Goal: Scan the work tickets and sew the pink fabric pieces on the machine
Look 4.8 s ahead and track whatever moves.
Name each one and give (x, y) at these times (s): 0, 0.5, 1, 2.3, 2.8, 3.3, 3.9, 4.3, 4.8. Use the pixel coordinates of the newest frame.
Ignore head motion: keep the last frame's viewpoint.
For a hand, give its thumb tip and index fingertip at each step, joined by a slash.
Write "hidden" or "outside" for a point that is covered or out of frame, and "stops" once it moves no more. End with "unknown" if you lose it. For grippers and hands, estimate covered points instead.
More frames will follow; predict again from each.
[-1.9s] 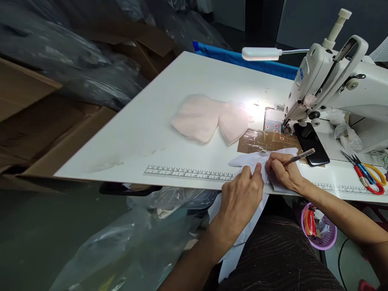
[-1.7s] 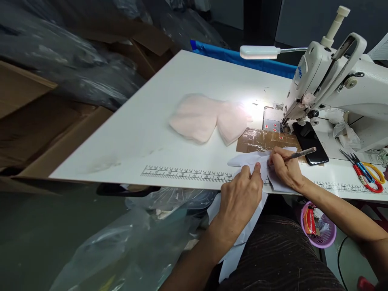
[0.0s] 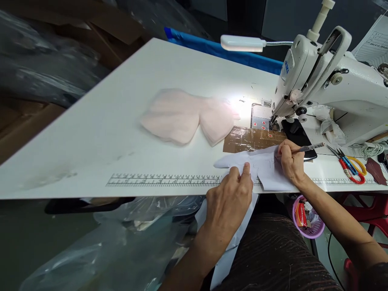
pen: (307, 148) (314, 150) (304, 165) hidden hidden hidden hidden hidden hidden
small white paper ticket: (267, 166) (268, 165) (262, 164) outside outside outside (326, 256) (317, 255) (312, 259)
large white paper cutout: (230, 247) (231, 247) (231, 248) hidden (302, 234) (314, 248) (316, 238) (307, 236) (304, 230)
right hand: (283, 146)/(282, 156) (284, 148)/(283, 160) (274, 158)/(272, 167) outside outside unknown

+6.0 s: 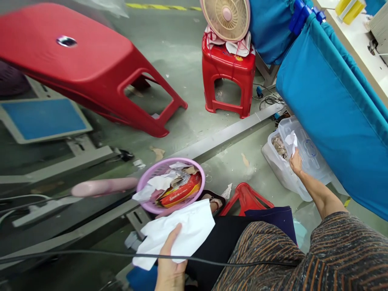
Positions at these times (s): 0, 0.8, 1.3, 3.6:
large white paper cutout: (177, 234) (174, 236) (185, 225) hidden
clear plastic box lid: (303, 149) (303, 147) (301, 159) hidden
left hand: (183, 225)/(180, 215) (181, 227)/(178, 218) (176, 229)/(172, 223) unknown

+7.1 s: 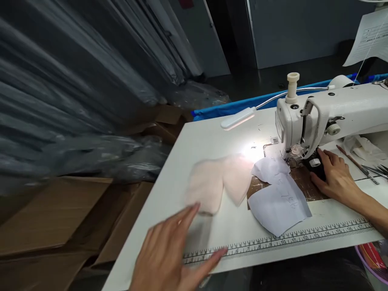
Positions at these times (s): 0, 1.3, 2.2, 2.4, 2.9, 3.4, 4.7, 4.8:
large white paper cutout: (279, 196) (271, 195) (263, 192) (264, 194) (266, 195) (271, 179) (266, 157) (265, 154)
black smartphone: (316, 165) (328, 159) stops
right hand: (310, 168)/(316, 148) (298, 214)/(283, 201) (291, 201)/(278, 191) (291, 201)/(278, 191) (291, 196)/(278, 187) (292, 186)/(281, 178) (294, 180)/(285, 174) (295, 178)/(285, 173)

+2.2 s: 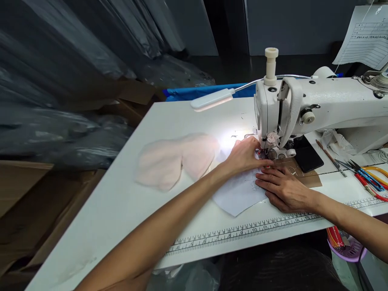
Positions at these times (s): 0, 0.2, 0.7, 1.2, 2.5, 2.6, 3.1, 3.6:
large white paper cutout: (239, 184) (241, 186) (244, 187) (249, 172) (245, 149) (244, 146) (243, 138) (243, 133)
left hand: (271, 160)/(261, 157) (270, 157)/(262, 156) (255, 154)/(258, 157) (253, 153)/(254, 159) (264, 164)/(260, 161) (262, 163)/(260, 160) (259, 151)/(262, 148) (257, 147)/(258, 149)
right hand: (266, 193)/(254, 183) (266, 193)/(255, 183) (267, 188)/(255, 180) (269, 178)/(260, 170) (271, 172)/(263, 167) (272, 171)/(264, 165) (289, 151)/(299, 137) (294, 148)/(304, 133)

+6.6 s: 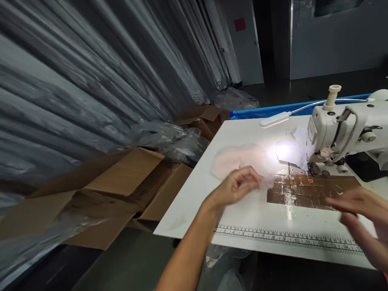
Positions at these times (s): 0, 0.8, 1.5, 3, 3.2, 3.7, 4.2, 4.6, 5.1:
sheer pink fabric piece: (262, 182) (306, 202) (304, 213) (304, 187) (303, 187) (304, 185) (303, 183) (328, 207) (311, 189)
left hand: (260, 183)/(256, 185) (308, 187)/(298, 189) (302, 202)/(308, 203) (300, 170)/(292, 171) (297, 165)/(291, 168) (294, 161)/(284, 165) (295, 168)/(289, 170) outside/(371, 238) (306, 192)/(293, 185)
right hand: (339, 219)/(325, 201) (313, 212)/(308, 206) (318, 213)/(297, 180) (313, 180)/(312, 176) (314, 172)/(318, 178) (326, 165)/(322, 174) (324, 169)/(332, 172) (315, 252)/(311, 247) (323, 186)/(320, 185)

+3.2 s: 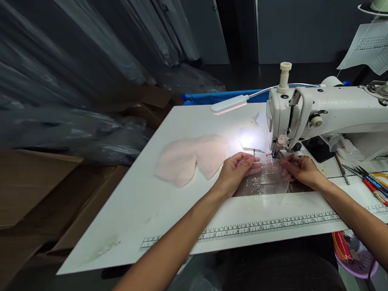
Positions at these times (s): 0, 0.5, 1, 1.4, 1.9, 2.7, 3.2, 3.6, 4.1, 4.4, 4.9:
sheer pink fabric piece: (267, 178) (266, 177) (267, 174) (286, 195) (274, 179) (271, 176) (273, 176) (280, 175) (260, 175) stops
left hand: (259, 156)/(254, 160) (254, 153)/(246, 158) (258, 160)/(252, 162) (317, 269)/(318, 219) (268, 183)/(256, 178) (259, 164)/(252, 166) (259, 163)/(250, 166) (270, 197)/(279, 181) (245, 165)/(255, 164) (255, 176)/(253, 164) (260, 174)/(247, 158)
right hand: (276, 162)/(281, 166) (286, 154)/(284, 163) (285, 157)/(294, 160) (273, 241)/(271, 237) (285, 174)/(284, 173) (281, 157)/(285, 168) (283, 157)/(286, 165) (285, 170)/(295, 169) (257, 170)/(257, 170) (278, 174)/(269, 167) (281, 172)/(270, 168)

